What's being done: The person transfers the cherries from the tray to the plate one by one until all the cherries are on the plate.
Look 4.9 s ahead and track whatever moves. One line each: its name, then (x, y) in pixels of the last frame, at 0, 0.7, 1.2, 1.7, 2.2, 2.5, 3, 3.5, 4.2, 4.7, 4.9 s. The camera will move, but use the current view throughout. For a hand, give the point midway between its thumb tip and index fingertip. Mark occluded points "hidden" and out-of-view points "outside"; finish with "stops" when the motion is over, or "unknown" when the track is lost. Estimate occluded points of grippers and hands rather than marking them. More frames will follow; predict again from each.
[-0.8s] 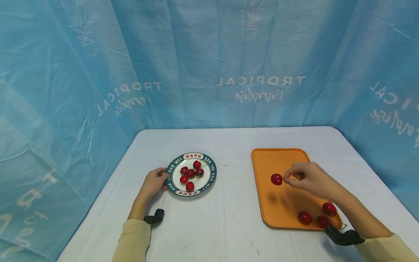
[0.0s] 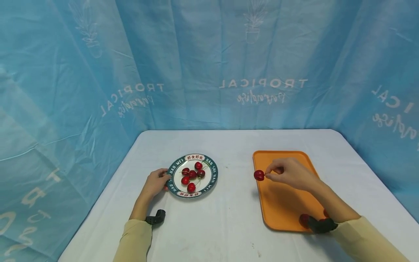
red cherry: (259, 175) (242, 169) (231, 168) (222, 167) (215, 169) (211, 173) (206, 178) (205, 180) stops
right hand: (268, 177) (250, 170) (238, 168) (229, 166) (221, 168) (217, 172) (212, 176) (211, 178) (210, 179) (214, 175) (217, 173)

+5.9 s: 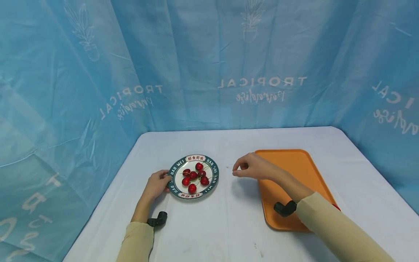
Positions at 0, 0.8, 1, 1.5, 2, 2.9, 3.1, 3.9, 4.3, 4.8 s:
right hand: (235, 175) (252, 176) (256, 178) (269, 180) (281, 180) (307, 191) (311, 194) (328, 202) (340, 215) (343, 225)

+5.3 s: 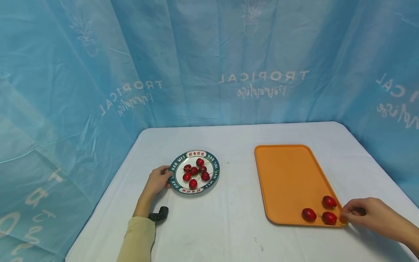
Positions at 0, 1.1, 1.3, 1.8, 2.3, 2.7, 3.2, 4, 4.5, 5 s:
pair of red cherries: (329, 210) (325, 191) (321, 187) (315, 183) (307, 175) (299, 170) (289, 168) (276, 166) (267, 163) (255, 162)
right hand: (342, 216) (337, 197) (334, 192) (327, 186) (320, 178) (312, 174) (302, 169) (288, 167) (278, 164) (266, 162)

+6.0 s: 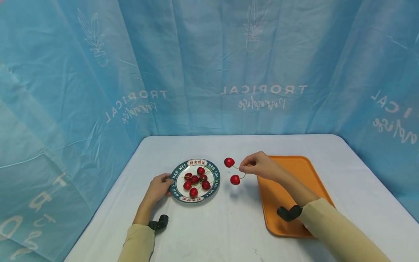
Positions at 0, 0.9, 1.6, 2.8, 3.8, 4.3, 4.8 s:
pair of red cherries: (232, 171) (212, 174) (202, 171) (193, 163) (192, 169) stops
right hand: (241, 170) (219, 171) (208, 168) (198, 161) (197, 167) stops

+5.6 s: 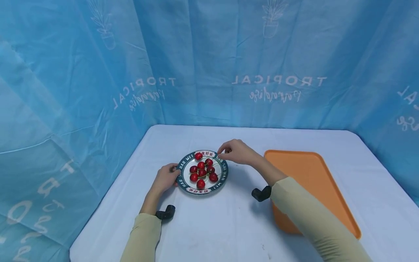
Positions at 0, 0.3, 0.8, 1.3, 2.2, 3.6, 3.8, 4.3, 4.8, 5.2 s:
right hand: (219, 156) (224, 158) (234, 162) (243, 165) (262, 169) (293, 187) (299, 190) (308, 194) (321, 204) (327, 213)

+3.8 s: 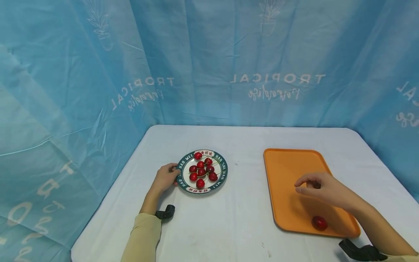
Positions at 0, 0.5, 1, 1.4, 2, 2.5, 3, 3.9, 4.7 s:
red cherry: (319, 223) (319, 223) (319, 223) (319, 223) (319, 223) (321, 224) (318, 213) (302, 196) (286, 188)
right hand: (298, 188) (307, 192) (320, 201) (326, 210) (330, 223) (331, 225) (329, 216) (314, 198) (298, 190)

